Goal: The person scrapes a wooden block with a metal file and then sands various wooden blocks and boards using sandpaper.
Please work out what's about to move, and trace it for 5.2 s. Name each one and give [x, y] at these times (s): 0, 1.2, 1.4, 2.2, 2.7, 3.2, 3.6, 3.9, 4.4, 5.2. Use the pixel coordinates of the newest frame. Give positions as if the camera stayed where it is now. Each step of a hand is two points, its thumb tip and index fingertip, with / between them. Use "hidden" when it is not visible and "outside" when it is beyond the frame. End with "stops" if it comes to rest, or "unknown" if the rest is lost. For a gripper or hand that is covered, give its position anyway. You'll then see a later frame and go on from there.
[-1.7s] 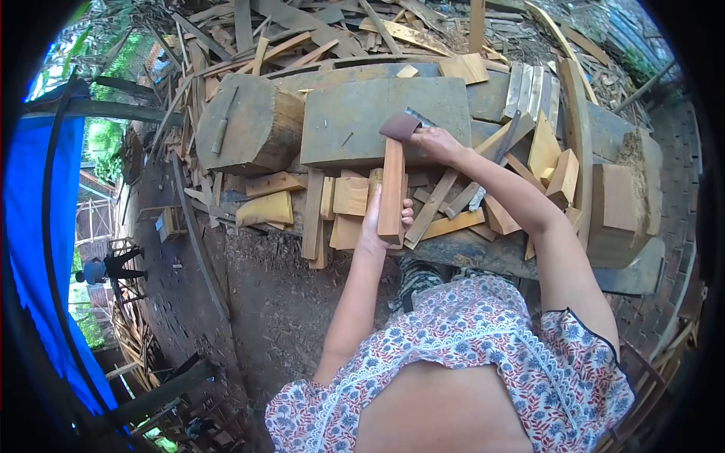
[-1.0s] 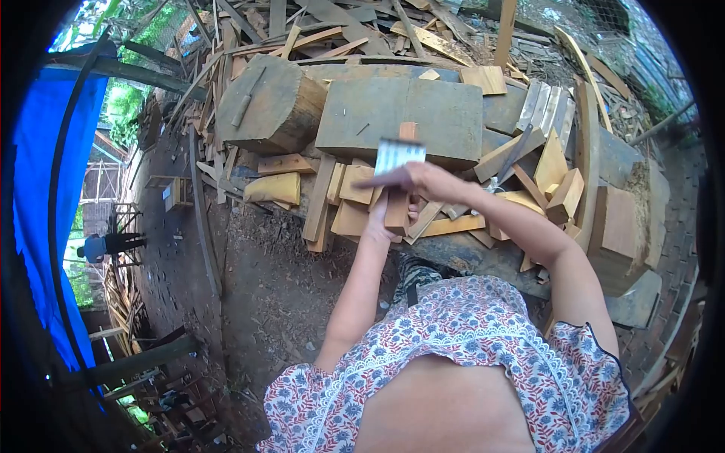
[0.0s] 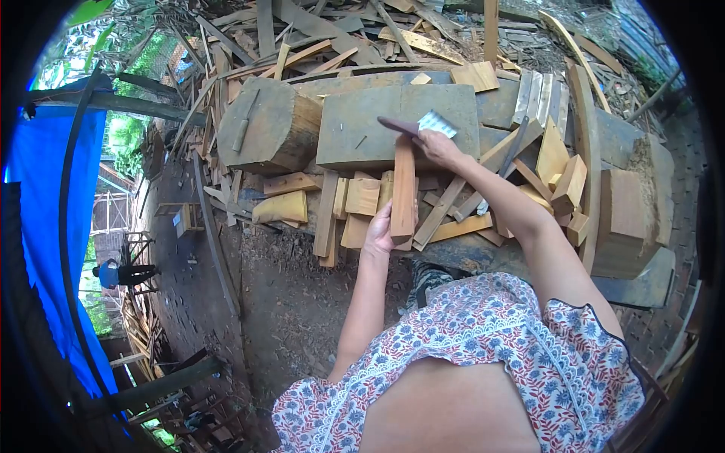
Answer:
dark red sandpaper sheet: [415, 126] [393, 124] [388, 154] [378, 194] [521, 99] [576, 189] [547, 174] [512, 179] [400, 192] [391, 208]
long reddish wooden stick: [403, 189] [387, 189] [381, 194] [371, 148] [447, 177] [532, 168] [523, 182] [498, 187] stops
square wooden block: [362, 196] [362, 196] [362, 196] [362, 196] [362, 196] [362, 196] [362, 196] [362, 196] [362, 196] [382, 182]
left hand: [388, 193]/[411, 200] [383, 206]/[400, 205] [379, 205]/[397, 201] [357, 201]/[380, 196] [450, 199]/[447, 186] [526, 200]/[523, 180] [513, 205]/[511, 192] [469, 212]/[461, 196] [363, 202]/[345, 208] [370, 189]/[374, 186]
right hand: [419, 143]/[414, 136] [410, 140]/[402, 131] [402, 174]/[389, 165] [400, 205]/[381, 205] [531, 120]/[531, 114] [578, 204]/[581, 194] [552, 192]/[549, 189] [514, 197]/[516, 190] [402, 212]/[414, 213] [390, 230]/[401, 228]

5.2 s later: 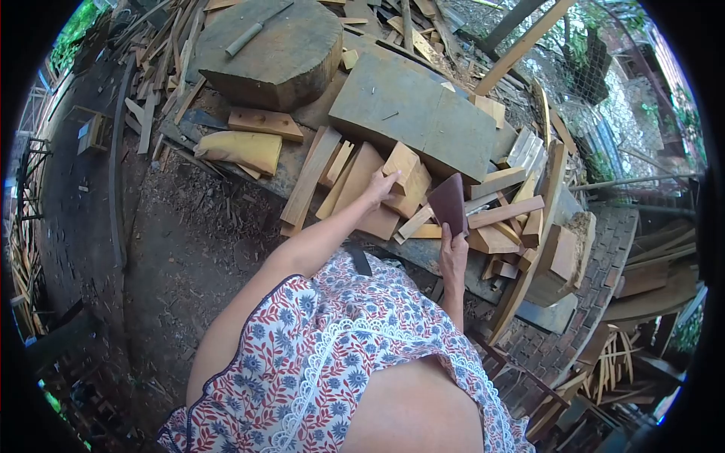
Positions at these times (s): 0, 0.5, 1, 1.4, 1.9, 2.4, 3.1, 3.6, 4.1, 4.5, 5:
dark red sandpaper sheet: [449, 204] [437, 165] [402, 167] [427, 129] [444, 133] [457, 132] [460, 131] [465, 127] [444, 122] [433, 153] [447, 194]
square wooden block: [400, 166] [397, 170] [389, 179] [398, 171] [392, 146] [397, 144] [411, 154] [419, 157] [404, 173] [396, 160] [408, 161]
left hand: [398, 170]/[392, 167] [355, 145]/[410, 152] [408, 206]/[408, 174] [397, 186]/[400, 160] [367, 139]/[389, 133] [378, 143]/[391, 135] [384, 134]/[402, 131] [397, 141]/[401, 131] [400, 137]/[405, 142] [371, 137]/[392, 144] [409, 158]/[425, 161]
right hand: [447, 225]/[447, 225] [423, 182]/[432, 158] [399, 185]/[399, 163] [432, 149]/[431, 155] [447, 154]/[434, 156] [460, 145]/[453, 141] [454, 158]/[443, 147] [465, 154]/[454, 143] [447, 147]/[435, 143] [423, 175]/[430, 154] [441, 213]/[422, 208]

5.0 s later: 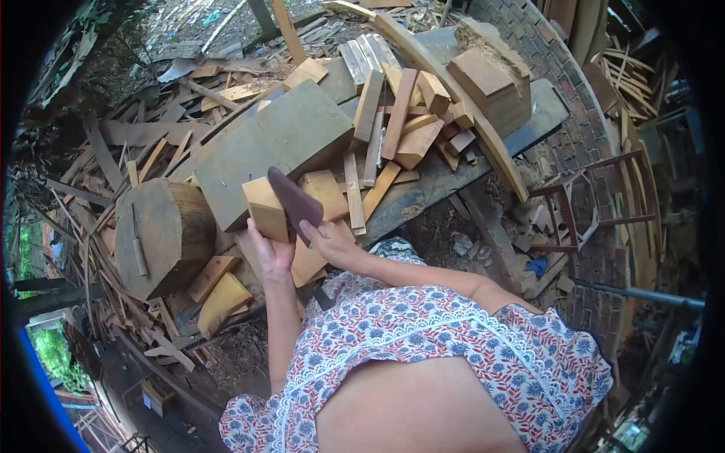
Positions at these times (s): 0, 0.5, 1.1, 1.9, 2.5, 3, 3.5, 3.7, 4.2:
dark red sandpaper sheet: [294, 200] [362, 153] [462, 109] [450, 116] [426, 117] [374, 116] [343, 187] [327, 199] [295, 204]
square wooden block: [266, 208] [326, 151] [379, 119] [383, 96] stops
metal file with pale wrapped handle: [376, 134] [376, 134] [377, 134] [378, 134] [384, 120] [164, 238] [155, 251] stops
left hand: [252, 216]/[265, 200] [319, 146]/[346, 142] [383, 96]/[379, 105] [377, 163]/[368, 156] [380, 137]/[376, 146] [185, 264]/[192, 262] [188, 273]/[179, 284] [262, 262]/[253, 265] [256, 271]/[253, 275]
right hand: [302, 220]/[299, 227] [368, 174]/[362, 151] [470, 119]/[465, 125] [458, 122]/[455, 129] [435, 126]/[430, 123] [387, 128]/[386, 117] [350, 198]/[355, 192] [336, 210]/[343, 207] [306, 218]/[310, 207]

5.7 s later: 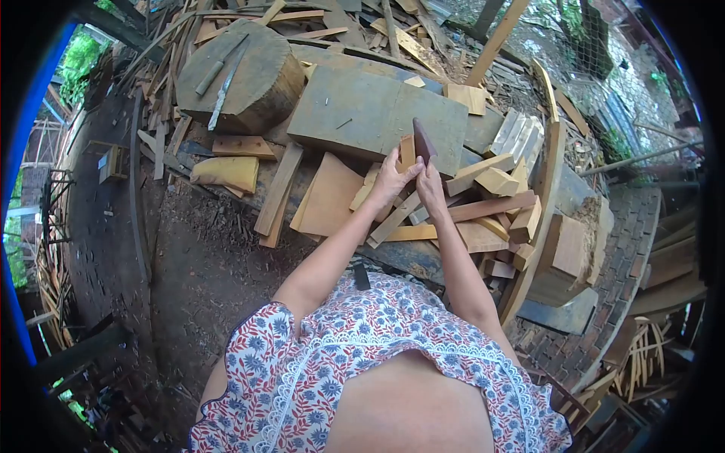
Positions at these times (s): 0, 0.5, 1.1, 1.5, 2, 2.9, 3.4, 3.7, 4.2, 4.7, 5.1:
dark red sandpaper sheet: [423, 142] [448, 144] [461, 177] [494, 196] [511, 182] [512, 215] [548, 202] [513, 185] [510, 206] [579, 253] [574, 263]
grooved wooden block: [407, 155] [426, 166] [421, 188] [429, 185] [454, 202] [451, 194] [488, 200] [488, 192] [491, 188] [505, 212] [531, 208]
left hand: [423, 165]/[402, 143] [440, 188]/[423, 156] [408, 181]/[411, 181] [408, 168]/[439, 167] [448, 171]/[459, 177] [441, 172]/[467, 182] [499, 218]/[487, 188] [495, 215]/[480, 186] [498, 210]/[477, 187] [503, 204]/[492, 197] [524, 215]/[525, 190]
right hand: [420, 158]/[418, 161] [443, 149]/[433, 159] [452, 193]/[440, 185] [477, 218]/[474, 202] [498, 199]/[500, 183] [505, 238]/[506, 218] [533, 229]/[543, 207] [510, 198]/[508, 189] [530, 208]/[518, 196] [590, 265]/[587, 253] [585, 276]/[582, 265]

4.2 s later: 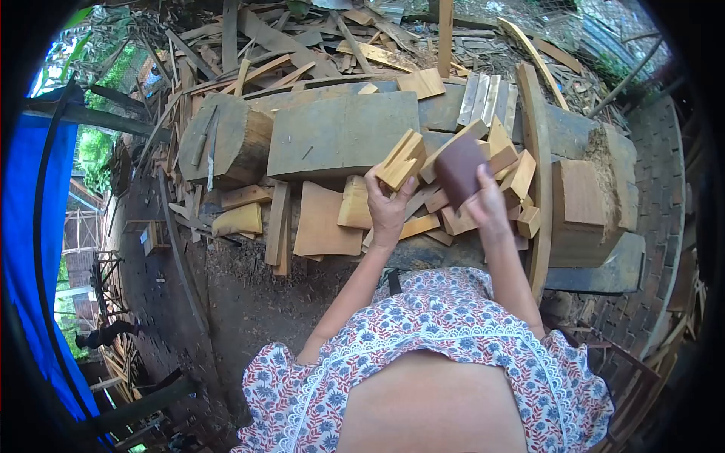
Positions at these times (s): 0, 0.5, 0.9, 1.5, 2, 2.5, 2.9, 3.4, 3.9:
dark red sandpaper sheet: [460, 170] [573, 193] [573, 207] [495, 161] [395, 192] [368, 203] [366, 217] [380, 236] [373, 147]
grooved wooden block: [401, 160] [463, 178] [499, 164] [473, 167] stops
rough-edged yellow wooden block: [355, 203] [355, 203] [355, 203] [357, 203] [367, 201] [383, 196] [375, 178] [379, 138] [376, 140]
left hand: [413, 178]/[388, 165] [454, 171]/[446, 168] [495, 175]/[486, 148] [337, 227]/[325, 223] [352, 220]/[333, 216] [366, 223]/[351, 211] [347, 213]/[334, 197] [354, 161]/[351, 149] [338, 157]/[349, 168]
right hand: [482, 163]/[468, 156] [591, 202]/[585, 189] [591, 219]/[585, 207] [516, 159]/[504, 152] [406, 191]/[406, 188] [376, 205]/[378, 197] [373, 223]/[376, 215] [384, 245]/[390, 238] [364, 158]/[368, 147]

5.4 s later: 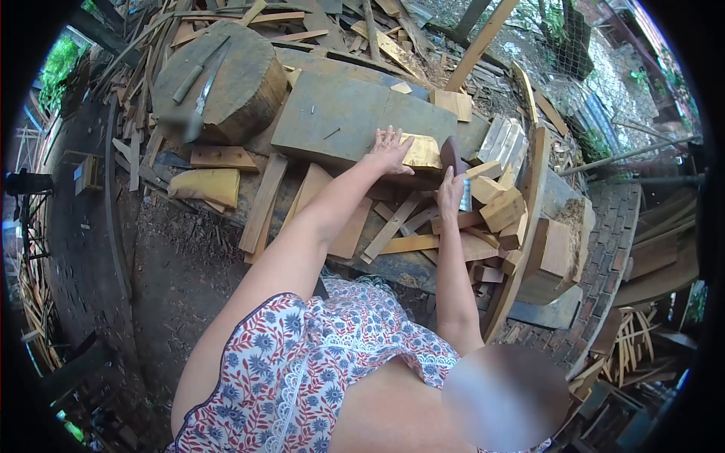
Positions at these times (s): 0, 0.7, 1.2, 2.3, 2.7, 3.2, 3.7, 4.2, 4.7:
dark red sandpaper sheet: [453, 162] [435, 195] [421, 158] [421, 164] [418, 173] [406, 166] [411, 142] [416, 133] [431, 142]
rough-edged yellow wooden block: [417, 151] [402, 173] [412, 148] [413, 143] [411, 148] [389, 145] [395, 162] [397, 159] [393, 175]
left hand: [411, 171]/[410, 136] [407, 199]/[406, 173] [408, 151]/[407, 151] [408, 146]/[411, 149] [405, 142]/[408, 147] [393, 150]/[380, 155] [403, 159]/[375, 159] [399, 158]/[368, 154] [373, 172]/[385, 183]
right hand: [450, 166]/[445, 178] [434, 195]/[423, 196] [415, 163]/[432, 155] [409, 161]/[422, 149] [406, 176]/[418, 166] [397, 176]/[402, 170] [407, 152]/[411, 147] [412, 142]/[414, 139] [426, 155]/[416, 158]

